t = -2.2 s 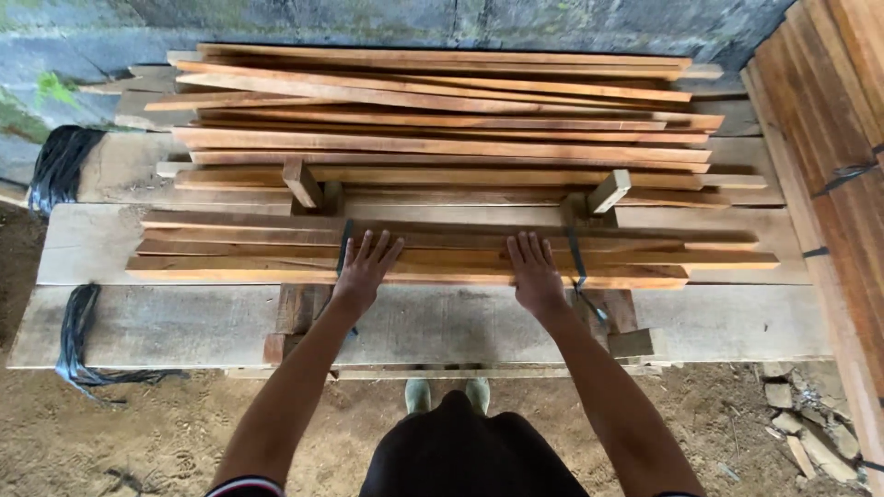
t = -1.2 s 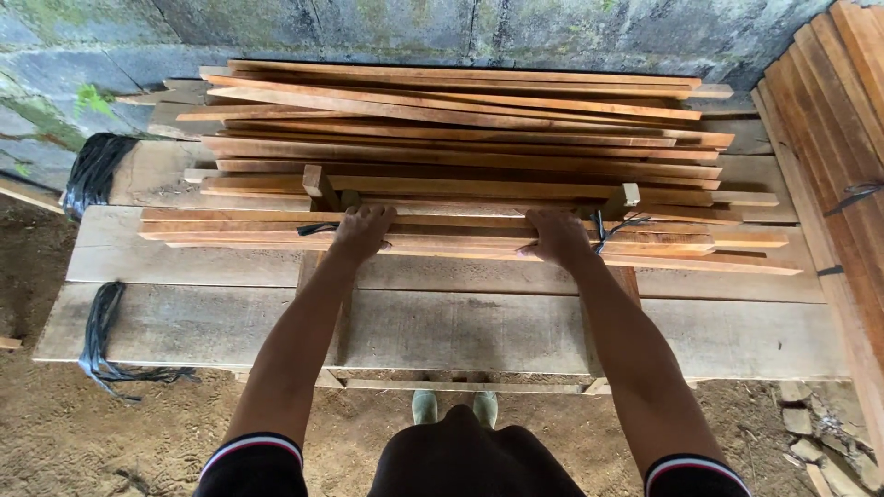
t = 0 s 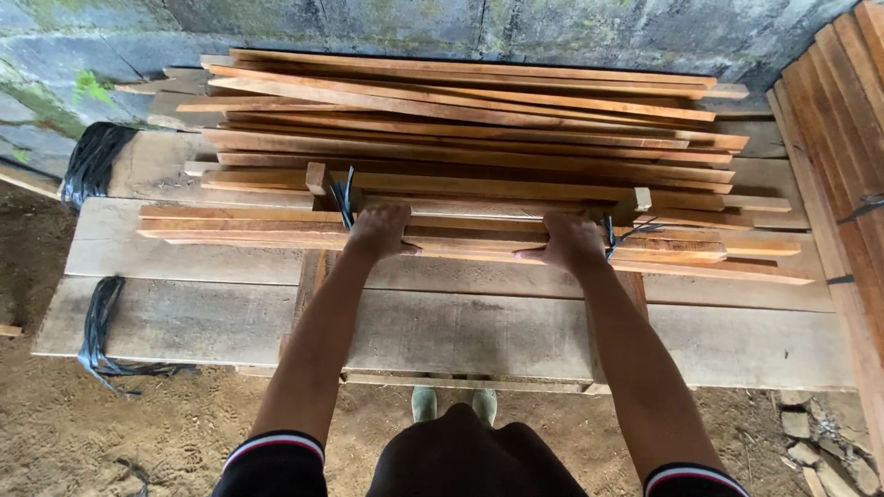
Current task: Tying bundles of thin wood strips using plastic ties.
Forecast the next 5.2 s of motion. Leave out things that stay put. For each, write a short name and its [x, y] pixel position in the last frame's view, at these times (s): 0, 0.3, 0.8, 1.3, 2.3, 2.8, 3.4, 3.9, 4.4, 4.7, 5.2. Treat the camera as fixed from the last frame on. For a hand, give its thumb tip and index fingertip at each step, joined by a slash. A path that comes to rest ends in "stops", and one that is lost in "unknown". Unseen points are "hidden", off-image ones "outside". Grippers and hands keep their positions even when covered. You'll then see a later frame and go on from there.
tied bundle of wood strips: [466, 237] [465, 237] [465, 239] [463, 272] [473, 250] [473, 251] [468, 248] [471, 254] [479, 216] [536, 185] [702, 248]
left hand: [413, 251]/[401, 219] [410, 253]/[407, 218] [411, 253]/[406, 225] [409, 282]/[402, 255] [418, 257]/[415, 227] [417, 258]/[413, 228] [401, 265]/[402, 279] [394, 268]/[392, 270] [400, 242]/[393, 233] [424, 185]/[414, 168] [599, 204]/[588, 194]
right hand: [521, 259]/[548, 232] [522, 261]/[538, 231] [522, 260]/[539, 235] [523, 289]/[541, 264] [510, 258]/[529, 226] [507, 256]/[528, 227] [502, 220]/[509, 218] [509, 227]/[529, 246] [566, 207]/[587, 231] [664, 186]/[687, 216] [855, 286]/[849, 332]

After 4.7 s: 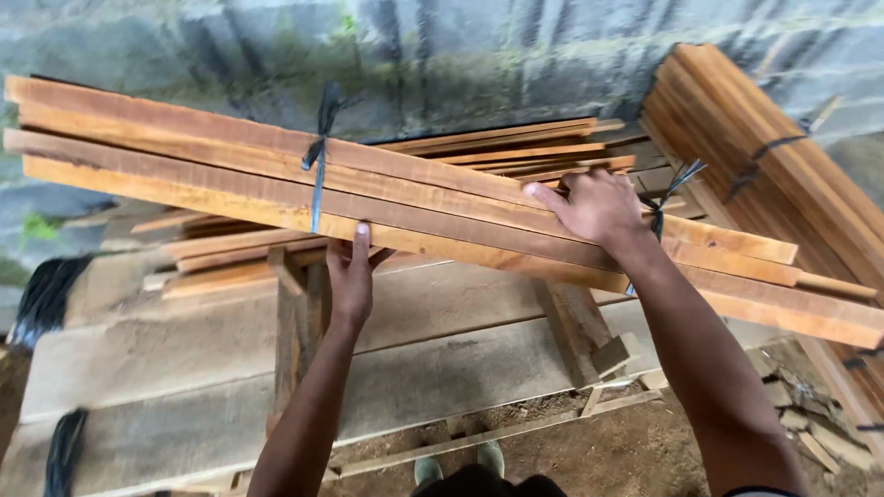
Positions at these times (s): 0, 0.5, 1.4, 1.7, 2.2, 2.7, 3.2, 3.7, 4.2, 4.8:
tied bundle of wood strips: [449, 214] [601, 227] [846, 272] [882, 264] outside outside outside outside [865, 235] [866, 236]
left hand: [362, 238]/[352, 229] [500, 216]/[494, 212] [729, 229]/[701, 242] [776, 216]/[736, 229] [793, 210]/[757, 222] [790, 198]/[759, 213] [794, 213]/[748, 200] [783, 202]/[740, 186] [781, 197]/[741, 181] [760, 209]/[725, 188]
right hand: [534, 188]/[567, 207] [690, 223]/[713, 261] outside outside outside outside outside [881, 265]/outside [850, 280]/[879, 248] [851, 287]/[879, 254]

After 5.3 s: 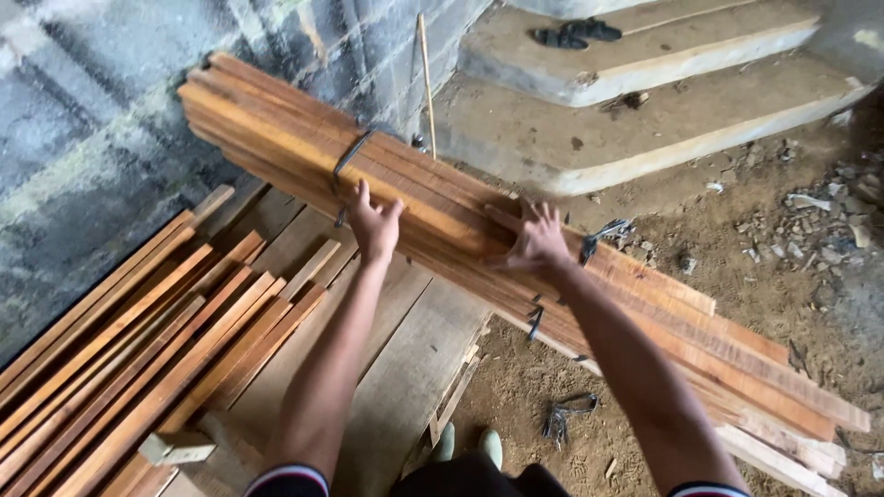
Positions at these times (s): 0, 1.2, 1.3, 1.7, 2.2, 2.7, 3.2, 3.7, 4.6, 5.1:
tied bundle of wood strips: [456, 207] [473, 209] [472, 210] [468, 213] [466, 205] [477, 206] stops
left hand: [402, 198]/[361, 180] [463, 209]/[445, 177] [462, 208]/[445, 178] [464, 213]/[452, 181] [456, 235]/[452, 200] [411, 291]/[396, 259] [321, 465]/[286, 433] outside outside outside
right hand: [486, 271]/[494, 217] [490, 209]/[518, 196] [489, 208]/[517, 195] [492, 211]/[515, 190] [485, 218]/[503, 190] [434, 284]/[443, 244] [356, 454]/[348, 388] outside outside outside

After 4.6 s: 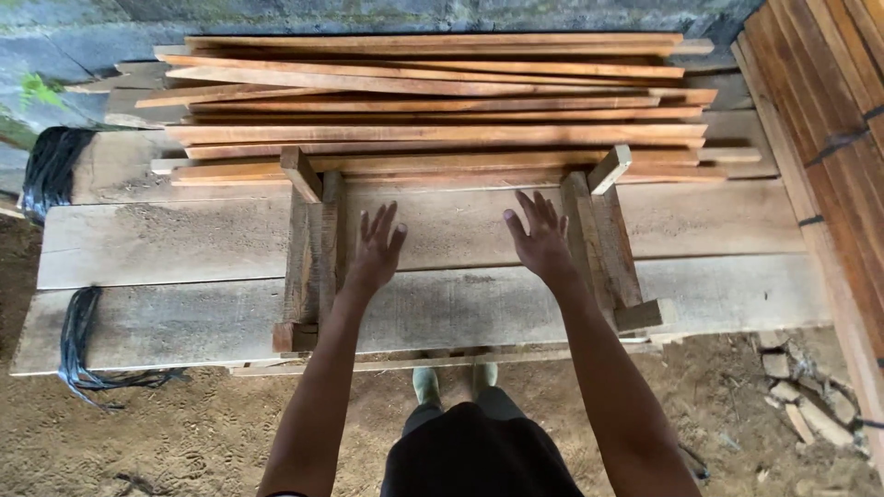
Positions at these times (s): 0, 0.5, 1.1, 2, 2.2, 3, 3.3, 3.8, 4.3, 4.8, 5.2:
thin orange wood strip: [445, 164] [445, 164] [445, 164] [440, 163] [440, 163] [454, 141] [459, 130] [461, 148] [456, 194] [451, 212] [452, 219]
left hand: [407, 223]/[397, 202] [425, 206]/[413, 188] [402, 222]/[391, 208] [369, 188]/[368, 171] [370, 186]/[367, 170] [349, 161]/[349, 144] [356, 144]/[344, 128] [362, 172]/[352, 151] [372, 209]/[360, 191] [393, 227]/[388, 208] [386, 238]/[385, 219]
right hand: [505, 212]/[515, 192] [524, 197]/[532, 179] [520, 200]/[521, 179] [518, 178]/[524, 157] [517, 174]/[524, 155] [541, 146]/[554, 124] [561, 135]/[570, 108] [551, 160]/[568, 133] [548, 180]/[558, 173] [530, 222]/[533, 203] [524, 228]/[532, 211]

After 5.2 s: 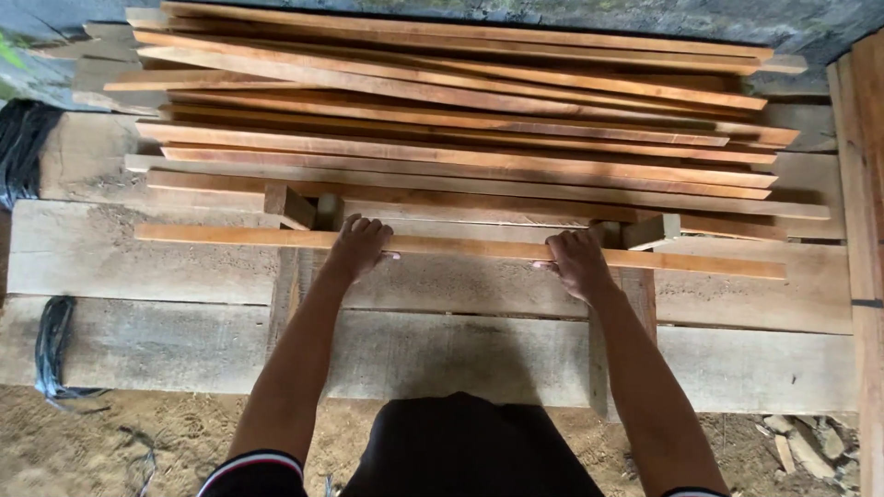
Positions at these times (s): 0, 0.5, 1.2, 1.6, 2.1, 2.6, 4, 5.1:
thin wood strip with dark knot: [445, 76] [445, 76] [445, 76] [445, 76] [445, 76] [445, 76] [445, 76] [452, 105]
left hand: [385, 255]/[385, 234] [453, 250]/[441, 234] [451, 244]/[445, 234] [382, 228]/[370, 232] [381, 226]/[370, 231] [381, 223]/[371, 231] [369, 96]/[364, 96] [376, 112]/[364, 90]
right hand: [539, 266]/[551, 246] [537, 242]/[550, 241] [478, 245]/[478, 241] [550, 240]/[553, 236] [551, 239]/[553, 234] [550, 237]/[553, 233] [567, 102]/[569, 93] [537, 110]/[555, 83]

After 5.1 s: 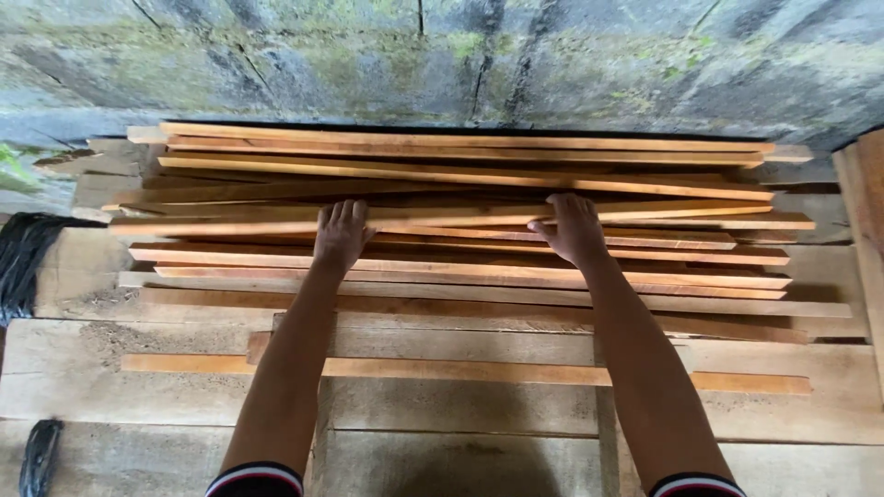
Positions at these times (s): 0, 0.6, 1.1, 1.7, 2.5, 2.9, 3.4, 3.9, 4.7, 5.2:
thin wood strip with dark knot: [449, 217] [459, 247] [459, 296] [469, 348] [461, 341] [458, 338] [466, 338] [459, 337] [456, 338] [468, 330]
left hand: [373, 230]/[361, 211] [373, 273]/[350, 249] [359, 319]/[344, 304] [371, 379]/[357, 360] [374, 361]/[374, 346] [375, 360]/[378, 340] [376, 355]/[372, 339] [377, 359]/[374, 338] [380, 360]/[379, 342] [432, 346]/[432, 321]
right hand: [534, 227]/[550, 201] [560, 274]/[576, 248] [569, 330]/[598, 316] [588, 396]/[600, 372] [564, 381]/[566, 359] [564, 375]/[566, 353] [568, 377]/[575, 356] [561, 377]/[565, 358] [553, 377]/[558, 359] [520, 375]/[526, 347]

